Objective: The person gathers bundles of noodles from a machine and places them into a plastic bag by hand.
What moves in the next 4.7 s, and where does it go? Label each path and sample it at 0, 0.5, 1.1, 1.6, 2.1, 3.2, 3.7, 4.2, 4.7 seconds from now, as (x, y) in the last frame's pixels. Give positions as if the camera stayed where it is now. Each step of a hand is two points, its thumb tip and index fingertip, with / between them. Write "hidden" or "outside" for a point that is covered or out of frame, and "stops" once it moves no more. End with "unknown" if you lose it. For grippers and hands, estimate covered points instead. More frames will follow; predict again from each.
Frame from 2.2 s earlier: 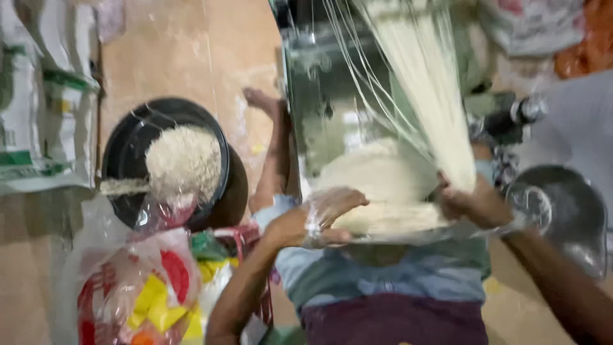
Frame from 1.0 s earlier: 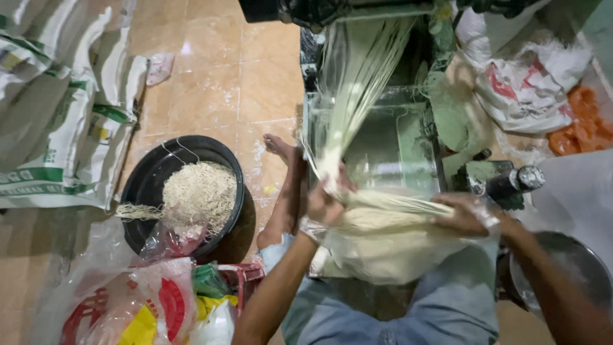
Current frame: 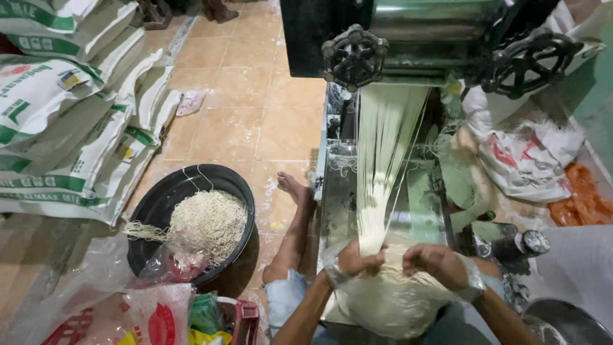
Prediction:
bundle of long pale noodles: (375, 196) (425, 183) (432, 184) (414, 203) (397, 194) (377, 190) (362, 216) (368, 209) (373, 213)
clear plastic bag of noodles: (391, 289) (396, 283) (392, 284) (392, 300) (388, 291) (389, 285) (397, 279) (390, 281) (394, 272)
left hand: (387, 261)/(387, 255) (382, 286)/(383, 284) (351, 280)/(376, 273) (398, 289)/(379, 285) (396, 260)/(398, 270) (378, 271)/(369, 260) (358, 288)/(350, 269) (362, 277)/(359, 266) (379, 259)/(390, 232)
right hand: (422, 258)/(406, 266) (480, 167)/(419, 152) (452, 239)/(442, 244) (418, 287)/(430, 300) (431, 252)/(427, 252) (418, 281)/(412, 258) (460, 312)/(432, 290) (392, 289)/(383, 277) (384, 201)/(370, 207)

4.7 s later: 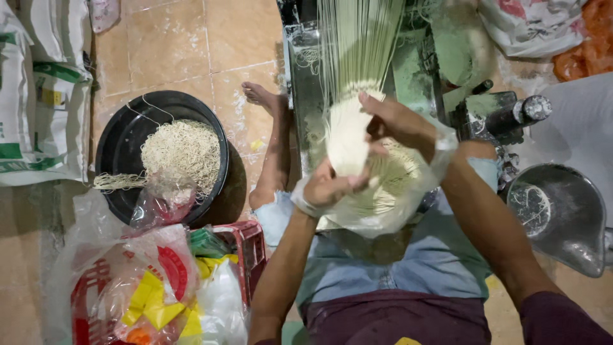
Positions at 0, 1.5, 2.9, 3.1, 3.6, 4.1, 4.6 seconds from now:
bundle of long pale noodles: (351, 125) (407, 131) (353, 103) (353, 104) (368, 126) (425, 102) (425, 96)
clear plastic bag of noodles: (383, 190) (391, 201) (391, 187) (379, 190) (383, 200) (384, 191) (380, 186)
left hand: (363, 185)/(375, 148) (389, 190)/(379, 168) (371, 181)/(346, 171) (370, 188)/(349, 174) (386, 188)/(403, 185) (349, 188)/(344, 195) (356, 214)/(365, 181)
right hand: (365, 104)/(349, 113) (423, 206)/(426, 213) (412, 184)/(392, 166) (372, 202)/(368, 174) (398, 87)/(336, 117) (468, 63)/(446, 47) (443, 152)/(429, 155)

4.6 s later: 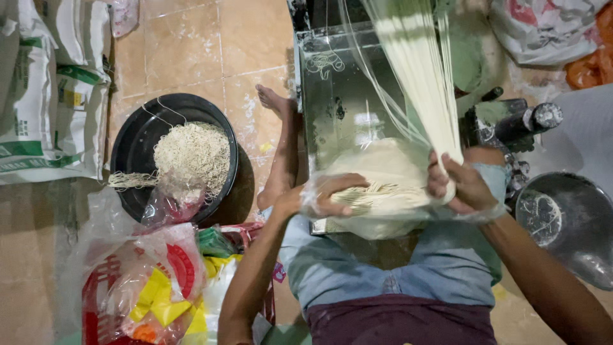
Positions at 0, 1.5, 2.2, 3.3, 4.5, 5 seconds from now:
bundle of long pale noodles: (429, 105) (342, 130) (361, 119) (353, 101) (421, 99) (407, 116)
clear plastic bag of noodles: (383, 192) (394, 201) (395, 197) (387, 202) (387, 207) (379, 216)
left hand: (359, 218)/(369, 186) (310, 121)/(342, 109) (372, 185)/(357, 194) (361, 159)/(374, 155) (367, 222)/(378, 200) (383, 226)/(382, 182)
right hand: (447, 160)/(432, 162) (448, 196)/(449, 203) (426, 186)/(400, 176) (414, 117)/(368, 164) (445, 183)/(439, 196) (414, 211)/(416, 224)

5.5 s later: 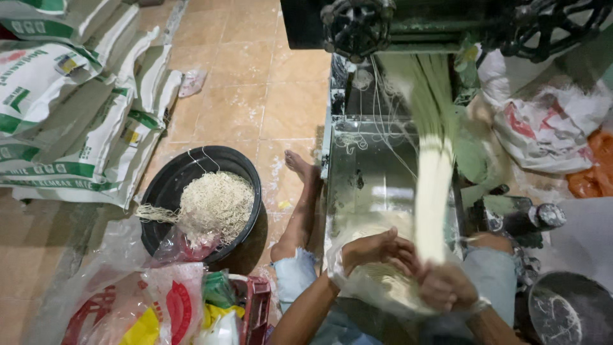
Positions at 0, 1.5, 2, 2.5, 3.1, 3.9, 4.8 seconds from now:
bundle of long pale noodles: (434, 177) (372, 175) (425, 176) (454, 181) (438, 197) (413, 209) (389, 179)
clear plastic bag of noodles: (391, 273) (392, 260) (398, 254) (406, 256) (404, 263) (409, 276) (399, 260)
left hand: (402, 241)/(426, 264) (365, 225)/(378, 223) (381, 259)/(384, 250) (373, 280)/(378, 254) (405, 270)/(396, 237) (400, 208)/(445, 223) (397, 258)/(377, 235)
right hand: (432, 275)/(424, 265) (425, 220)/(399, 227) (482, 144)/(429, 130) (473, 213)/(468, 222) (444, 259)/(442, 274) (416, 307)/(414, 319) (394, 275)/(390, 239)

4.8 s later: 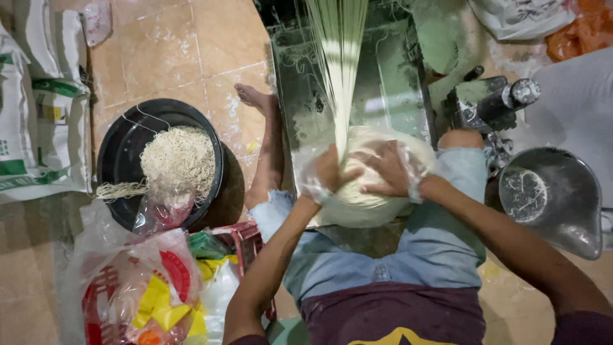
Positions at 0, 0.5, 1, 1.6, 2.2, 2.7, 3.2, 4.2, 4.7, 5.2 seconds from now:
bundle of long pale noodles: (341, 91) (321, 96) (373, 85) (403, 97) (381, 105) (418, 64) (383, 72) (335, 95) (326, 99) (392, 90)
clear plastic bag of noodles: (366, 180) (360, 183) (361, 183) (376, 182) (371, 181) (371, 180) (369, 185) (385, 176) (375, 188) (363, 191)
left hand: (363, 178)/(339, 159) (328, 145)/(320, 152) (361, 187)/(364, 160) (361, 183)/(351, 160) (365, 181)/(349, 164) (356, 181)/(357, 159) (371, 134)/(389, 157) (361, 171)/(332, 179) (342, 143)/(355, 143) (381, 186)/(381, 176)
right hand: (362, 197)/(353, 161) (368, 155)/(358, 150) (421, 35)/(350, 35) (430, 150)/(426, 165) (401, 183)/(400, 189) (462, 156)/(449, 167) (417, 138)/(408, 149) (430, 149)/(422, 133) (404, 112)/(386, 130) (472, 33)/(389, 18)

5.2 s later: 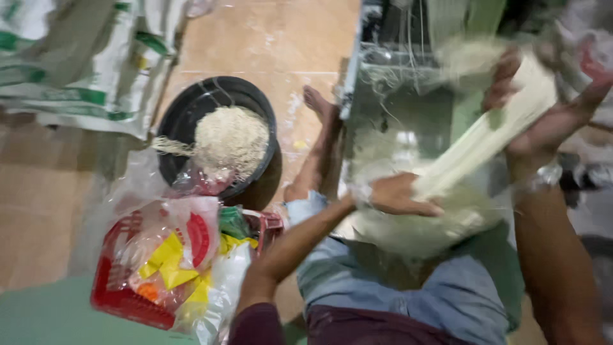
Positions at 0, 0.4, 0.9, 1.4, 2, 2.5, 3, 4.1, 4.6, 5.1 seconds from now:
bundle of long pale noodles: (488, 129) (510, 121) (481, 118) (460, 127) (456, 112) (447, 116) (446, 111) (449, 114) (443, 117) (446, 120)
clear plastic bag of noodles: (426, 216) (424, 205) (421, 208) (417, 215) (417, 205) (416, 210) (416, 211) (419, 211) (417, 212) (413, 212)
left hand: (443, 217)/(440, 209) (391, 192)/(376, 182) (434, 228)/(433, 183) (427, 208)/(424, 183) (416, 198)/(413, 182) (425, 217)/(422, 195) (422, 206)/(415, 187) (412, 197)/(414, 188) (414, 196)/(408, 189) (413, 194)/(410, 192)
right hand: (605, 96)/(512, 63) (532, 152)/(506, 161) (483, 206)/(478, 224) (455, 215)/(455, 230) (481, 201)/(468, 209) (474, 201)/(461, 210) (464, 202)/(454, 213) (461, 204)/(452, 215) (451, 212)/(444, 222) (467, 211)/(445, 209)

